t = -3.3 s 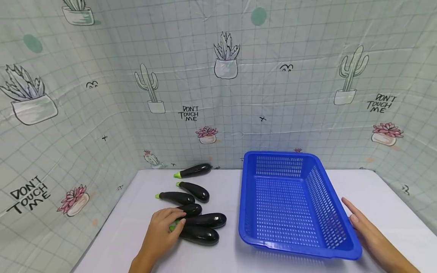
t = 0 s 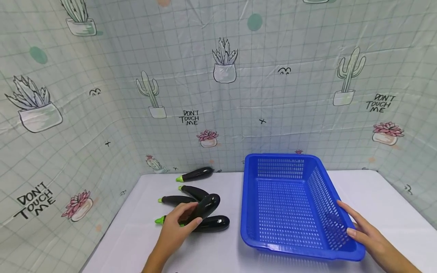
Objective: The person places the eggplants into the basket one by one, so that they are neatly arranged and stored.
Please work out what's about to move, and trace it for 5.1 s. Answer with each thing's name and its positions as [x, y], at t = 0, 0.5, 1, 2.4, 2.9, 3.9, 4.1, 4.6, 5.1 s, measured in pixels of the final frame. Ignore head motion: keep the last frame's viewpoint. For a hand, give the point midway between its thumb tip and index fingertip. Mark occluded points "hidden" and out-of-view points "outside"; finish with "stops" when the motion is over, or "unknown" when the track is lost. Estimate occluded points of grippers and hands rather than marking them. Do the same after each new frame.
glossy dark eggplant with green stem: [202, 209] [208, 200] [216, 188] [233, 169] [236, 168] [260, 164] [261, 161] [271, 160] [277, 163]
left hand: [203, 209] [208, 199] [215, 186] [232, 166] [236, 164] [259, 160] [260, 159] [270, 159] [276, 160]

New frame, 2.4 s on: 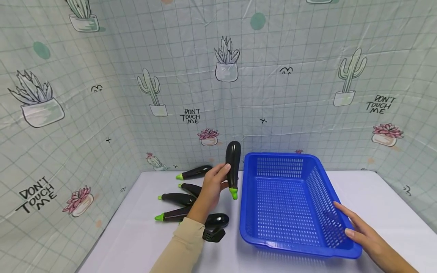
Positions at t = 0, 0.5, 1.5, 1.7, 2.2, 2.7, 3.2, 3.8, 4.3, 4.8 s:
glossy dark eggplant with green stem: [233, 168] [236, 166] [260, 163] [261, 160] [271, 160] [277, 162] [282, 162] [280, 166] [282, 166] [283, 170]
left hand: [232, 164] [236, 163] [259, 159] [260, 158] [270, 158] [276, 160] [282, 160] [280, 165] [280, 166] [282, 169]

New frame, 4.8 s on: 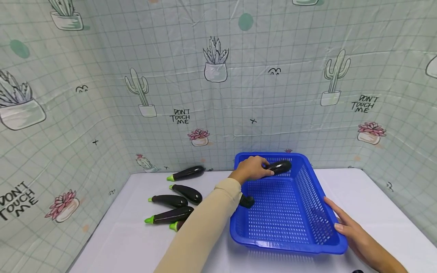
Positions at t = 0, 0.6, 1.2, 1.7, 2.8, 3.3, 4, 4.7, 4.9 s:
glossy dark eggplant with green stem: [272, 169] [272, 169] [272, 175] [268, 181] stops
long purple eggplant with green stem: [171, 216] [171, 216] [171, 216] [171, 216] [171, 216] [171, 216] [171, 216] [171, 216] [158, 222]
left hand: [272, 168] [272, 169] [273, 171] [271, 168] [244, 174] [227, 186] [208, 195] [199, 203] [201, 204]

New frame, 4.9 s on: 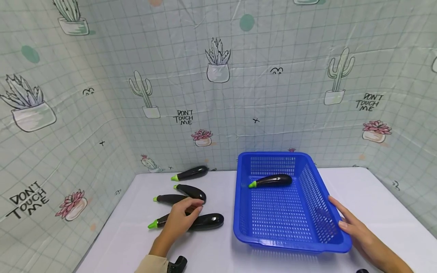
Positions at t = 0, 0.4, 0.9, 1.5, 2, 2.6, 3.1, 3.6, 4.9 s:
glossy dark eggplant with green stem: [202, 222] [202, 222] [205, 223] [208, 223] [209, 223] [210, 223] [212, 224] [212, 223] [210, 216]
long purple eggplant with green stem: [163, 221] [165, 222] [169, 225] [175, 222] stops
left hand: [205, 204] [208, 209] [213, 214] [216, 217] [218, 218] [219, 218] [221, 221] [221, 221] [217, 210]

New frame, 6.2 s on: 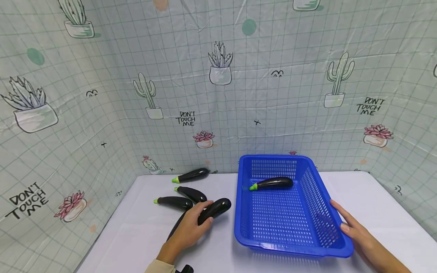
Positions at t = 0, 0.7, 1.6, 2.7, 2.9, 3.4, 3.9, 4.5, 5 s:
glossy dark eggplant with green stem: [210, 212] [209, 208] [215, 208] [221, 192] [224, 189] [233, 183] [240, 178] [251, 177] [259, 178]
left hand: [214, 208] [212, 202] [217, 203] [222, 191] [224, 188] [232, 183] [237, 179] [247, 177] [255, 179]

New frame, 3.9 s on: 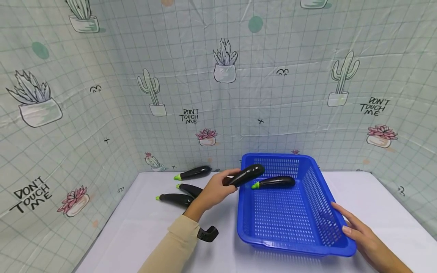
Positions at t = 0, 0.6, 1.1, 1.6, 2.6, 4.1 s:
glossy dark eggplant with green stem: [243, 177] [253, 175] [262, 177] [268, 178] [275, 184] [274, 184]
left hand: [240, 178] [250, 176] [258, 177] [263, 176] [270, 181] [273, 182]

